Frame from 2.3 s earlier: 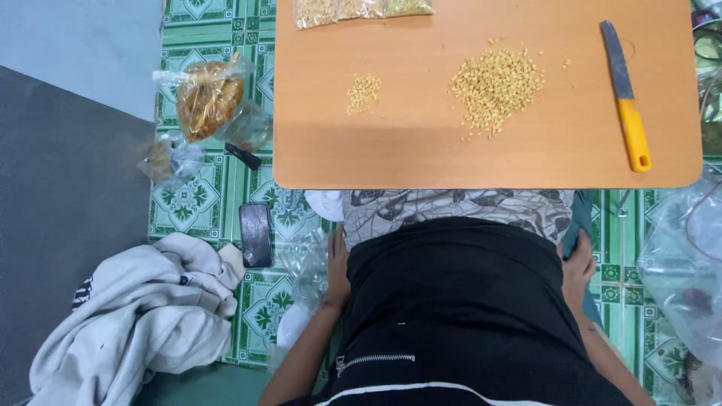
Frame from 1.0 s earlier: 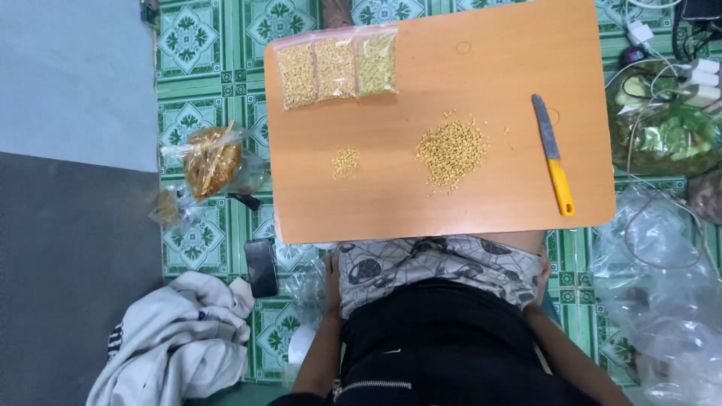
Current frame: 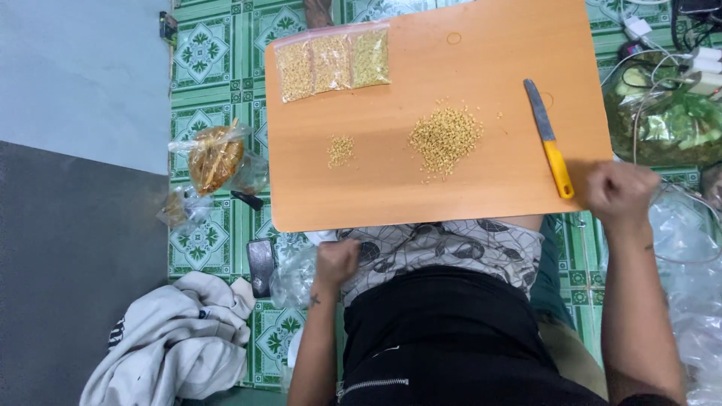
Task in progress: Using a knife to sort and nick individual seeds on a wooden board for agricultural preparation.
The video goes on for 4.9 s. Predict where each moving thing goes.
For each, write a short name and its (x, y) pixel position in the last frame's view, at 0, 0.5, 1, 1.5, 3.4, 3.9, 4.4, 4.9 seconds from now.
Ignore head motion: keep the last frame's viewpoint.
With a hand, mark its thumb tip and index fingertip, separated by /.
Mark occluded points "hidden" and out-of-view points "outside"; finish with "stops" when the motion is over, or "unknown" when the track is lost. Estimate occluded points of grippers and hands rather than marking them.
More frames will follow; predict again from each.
left hand: (358, 239)/(358, 253) (433, 153)/(432, 148) (444, 144)/(438, 145) (433, 136)/(433, 129) (237, 233)/(202, 213) (317, 252)/(342, 219) (389, 175)/(392, 171) (391, 154)/(391, 151)
right hand: (600, 168)/(597, 175) (547, 136)/(555, 144) (548, 134)/(559, 145) (553, 131)/(557, 133) (383, 249)/(365, 218) (332, 313)/(304, 291) (553, 103)/(526, 138) (501, 191)/(507, 174)

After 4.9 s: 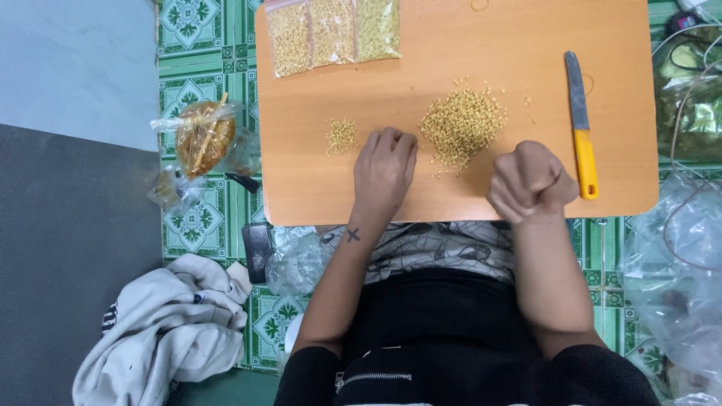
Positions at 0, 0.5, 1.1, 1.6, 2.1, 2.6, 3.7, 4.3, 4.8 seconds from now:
yellow-handled knife: (581, 127) (581, 127) (581, 127) (581, 127) (581, 127) (600, 139) (434, 197) (424, 200) (422, 201)
wooden lap table: (456, 99) (456, 99) (467, 105) (464, 112) stops
left hand: (413, 146)/(412, 143) (328, 179)/(328, 178) (300, 180)/(298, 179) (297, 191)/(293, 185) (362, 190)/(363, 189) (399, 192)/(400, 185) stops
right hand: (544, 210)/(551, 185) (674, 127)/(666, 156) (643, 152)/(684, 129) (640, 163)/(680, 142) (580, 162)/(609, 127) (599, 162)/(617, 122) (447, 236)/(428, 198) (439, 240)/(420, 204) (437, 240)/(418, 201)

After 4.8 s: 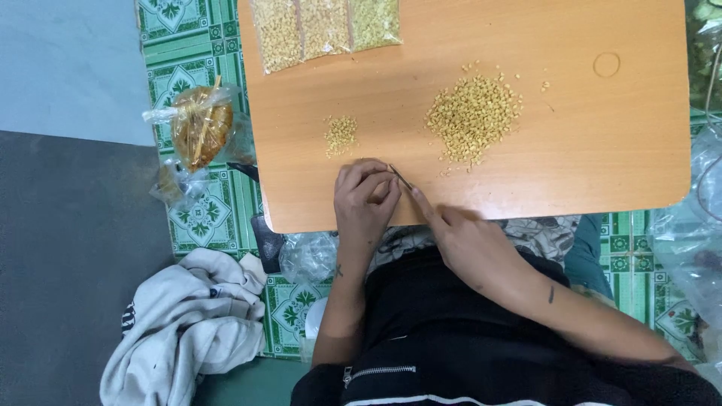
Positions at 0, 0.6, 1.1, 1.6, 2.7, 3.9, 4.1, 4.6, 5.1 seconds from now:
yellow-handled knife: (422, 200) (425, 199) (423, 200) (418, 198) (432, 197) (567, 126) (566, 127) (563, 131) (559, 136)
left hand: (396, 179)/(396, 176) (397, 180)/(396, 177) (396, 179)/(395, 178) (396, 178)/(396, 178) (385, 176)/(378, 163) (449, 168)/(453, 160) (454, 160)/(454, 161) (448, 165)/(454, 162) (445, 164)/(445, 169)
right hand: (443, 232)/(421, 191) (444, 233)/(423, 192) (441, 232)/(422, 191) (438, 231)/(418, 191) (444, 220)/(419, 191) (561, 152)/(561, 105) (557, 152)/(556, 106) (554, 155)/(551, 110) (552, 159)/(545, 113)

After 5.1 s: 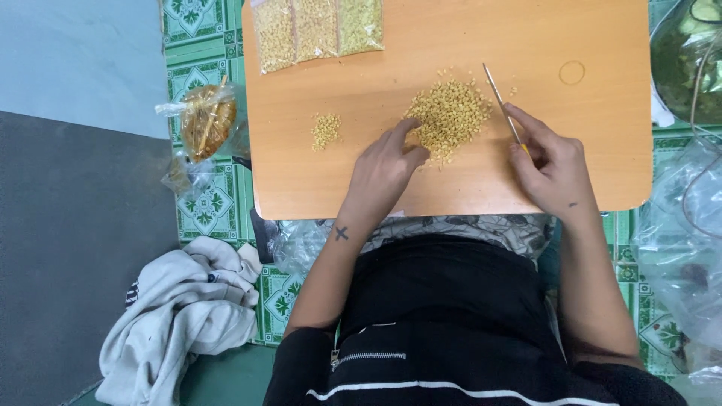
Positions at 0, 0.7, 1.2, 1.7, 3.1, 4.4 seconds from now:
yellow-handled knife: (512, 125) (519, 125) (478, 185) (416, 181) (410, 177) (409, 180)
left hand: (416, 154)/(415, 159) (396, 166)/(395, 168) (375, 164)/(380, 154) (382, 165)/(381, 163) stops
right hand: (516, 152)/(509, 108) (522, 147)/(512, 108) (482, 195)/(464, 157) (430, 210)/(406, 173) (421, 203)/(403, 166) (423, 207)/(407, 173)

